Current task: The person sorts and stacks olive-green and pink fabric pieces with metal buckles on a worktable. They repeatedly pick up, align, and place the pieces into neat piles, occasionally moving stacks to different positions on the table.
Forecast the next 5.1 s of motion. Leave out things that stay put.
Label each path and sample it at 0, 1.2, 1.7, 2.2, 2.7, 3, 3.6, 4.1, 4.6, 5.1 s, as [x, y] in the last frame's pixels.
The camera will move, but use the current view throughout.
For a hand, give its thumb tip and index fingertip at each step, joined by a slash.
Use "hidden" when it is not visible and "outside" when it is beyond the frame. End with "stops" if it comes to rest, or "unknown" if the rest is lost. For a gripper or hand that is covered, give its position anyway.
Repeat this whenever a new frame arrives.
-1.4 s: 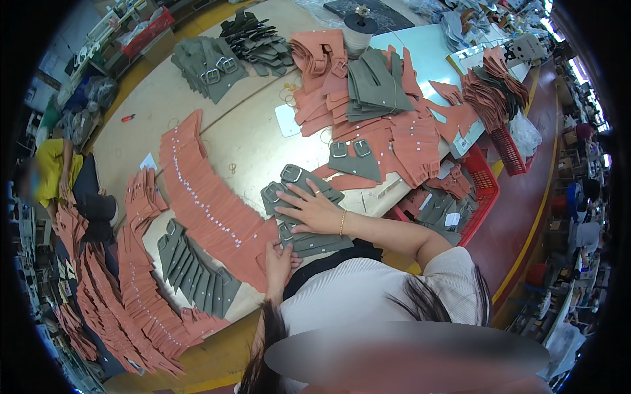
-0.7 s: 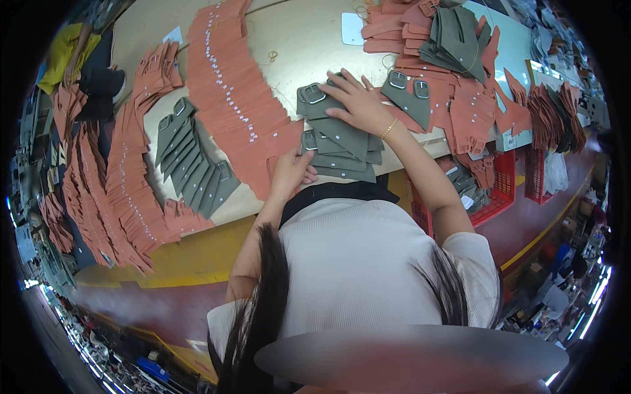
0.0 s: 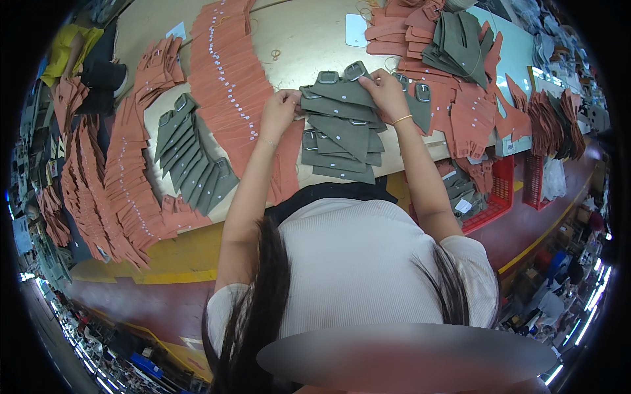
fanned stack of olive-green buckle pieces: [340, 101] [347, 107] [347, 107] [347, 107] [353, 110] [362, 102] [363, 97] [359, 92] [359, 96] [355, 91]
olive-green fabric piece with buckles: [342, 135] [344, 135] [342, 80] [340, 76] stops
left hand: [298, 95]/[299, 95] [312, 121]/[311, 126] [309, 76]/[306, 81] [312, 143]/[304, 135] [320, 120]/[326, 125] [322, 116]/[326, 114] [320, 106]/[325, 108] [318, 105]/[324, 105] [317, 105]/[324, 104] [321, 107]/[330, 106]
right hand: [359, 77]/[369, 81] [363, 135]/[372, 143] [362, 68]/[369, 78] [381, 123]/[384, 121] [381, 123]/[373, 113] [376, 122]/[375, 107] [372, 118]/[368, 111] [359, 126]/[372, 111] [496, 26]/[508, 22] [533, 25]/[532, 27]

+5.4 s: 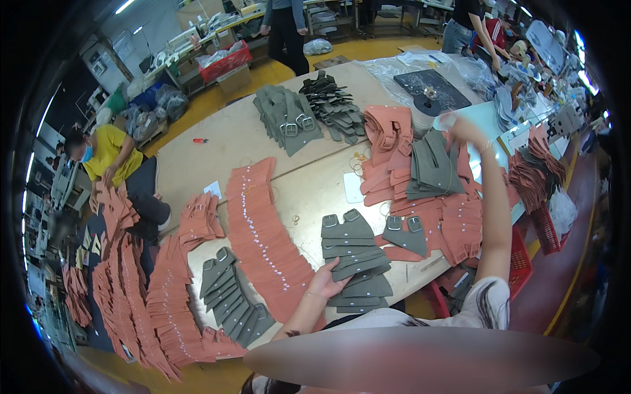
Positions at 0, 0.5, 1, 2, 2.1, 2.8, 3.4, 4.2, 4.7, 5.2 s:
left hand: [338, 257]/[345, 255] [337, 257]/[346, 256] [338, 256]/[345, 254] [336, 257]/[341, 252] [336, 257]/[341, 252] [335, 254]/[345, 250] [321, 249]/[345, 247] [333, 252]/[346, 251] [333, 267]/[323, 255] [343, 277]/[328, 267]
right hand: [446, 129]/[444, 123] [390, 269]/[391, 261] [454, 114]/[461, 103] [381, 266]/[383, 255] [380, 266]/[383, 256] [378, 251]/[373, 258] [379, 232]/[371, 250] [353, 240]/[362, 232] [353, 240]/[364, 230] [376, 253]/[380, 239]

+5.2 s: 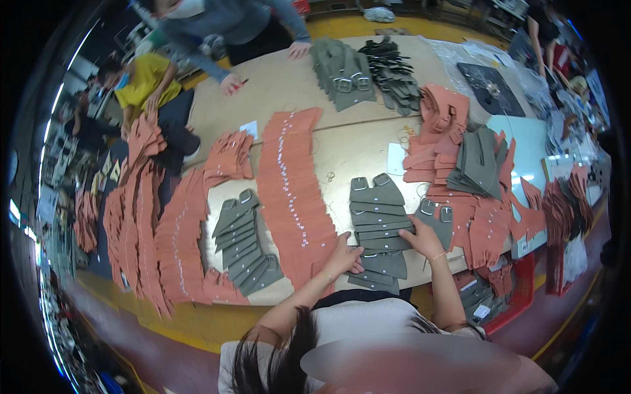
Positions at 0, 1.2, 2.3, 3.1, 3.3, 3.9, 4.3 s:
left hand: [363, 247]/[349, 233] [356, 275]/[345, 259] [352, 264]/[347, 254] [347, 264]/[345, 260] [348, 262]/[347, 263] [347, 263]/[351, 258] [347, 261]/[352, 259]
right hand: [401, 232]/[408, 219] [333, 135]/[335, 106] [404, 271]/[410, 268] [403, 268]/[411, 263] stops

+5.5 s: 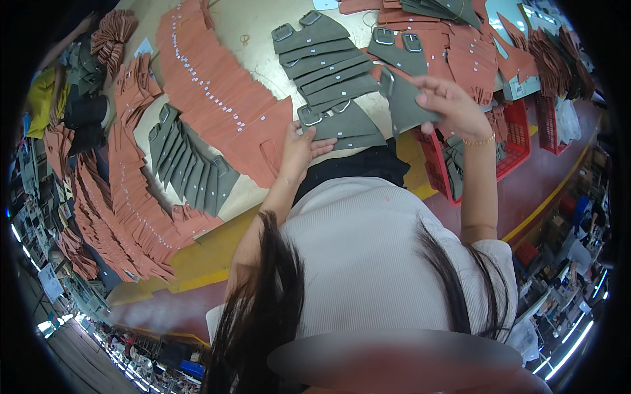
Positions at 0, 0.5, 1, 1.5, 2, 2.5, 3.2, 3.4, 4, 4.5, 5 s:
fanned stack of olive-green buckle pieces: [325, 69] [325, 69] [325, 69] [324, 62] [322, 62] [322, 59] [321, 60] [321, 59] [320, 54] [319, 56] [319, 60]
olive-green fabric piece with buckles: [406, 101] [297, 28] [312, 34] hidden hidden hidden hidden hidden hidden hidden hidden
olive-green fabric piece with buckles: [343, 125] [347, 143] [313, 13] [304, 20] stops
olive-green fabric piece with buckles: [359, 142] [359, 142] [359, 142] [359, 142] [359, 142] [359, 142] [359, 142] [359, 142] [359, 142] [359, 142] [347, 136]
left hand: [312, 125]/[309, 122] [313, 141]/[318, 133] [283, 9]/[285, 10] [321, 89]/[311, 68] [324, 85]/[314, 63] [329, 94]/[334, 84] [335, 108]/[339, 88] [333, 108]/[338, 86] [333, 106]/[336, 82] [332, 110]/[338, 89] [334, 111]/[332, 105]
right hand: [419, 97]/[403, 88] [317, 17]/[322, 14] [383, 85]/[384, 83] [378, 77]/[380, 76] [363, 68]/[363, 69] [378, 93]/[384, 84] [365, 86]/[365, 80] [367, 89]/[366, 86] [403, 128]/[399, 110] [385, 135]/[390, 119] [354, 127]/[355, 122]

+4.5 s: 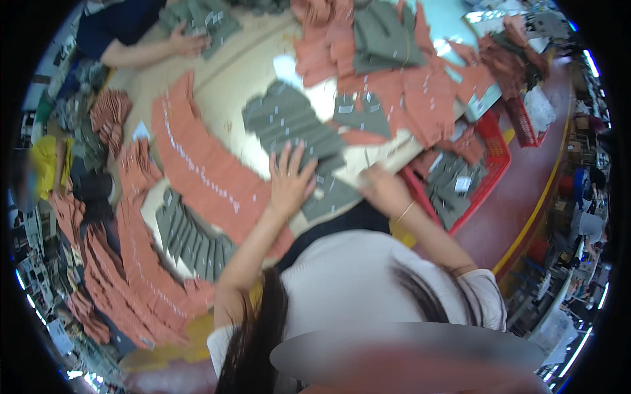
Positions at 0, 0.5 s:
left hand: [313, 179]/[314, 161] [315, 181]/[313, 175]
right hand: [364, 192]/[366, 176] [335, 191]/[336, 186]

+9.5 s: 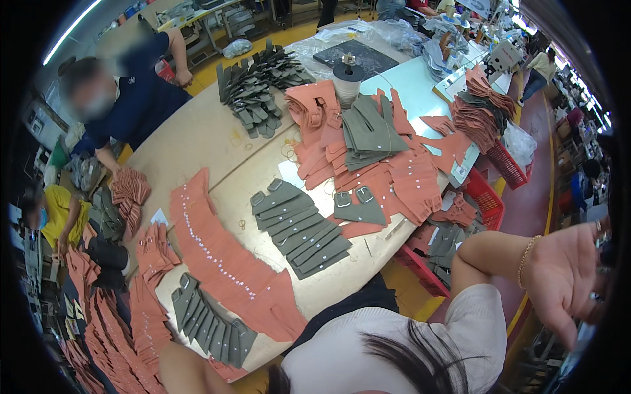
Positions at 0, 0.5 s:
left hand: outside [326, 322]/[348, 303]

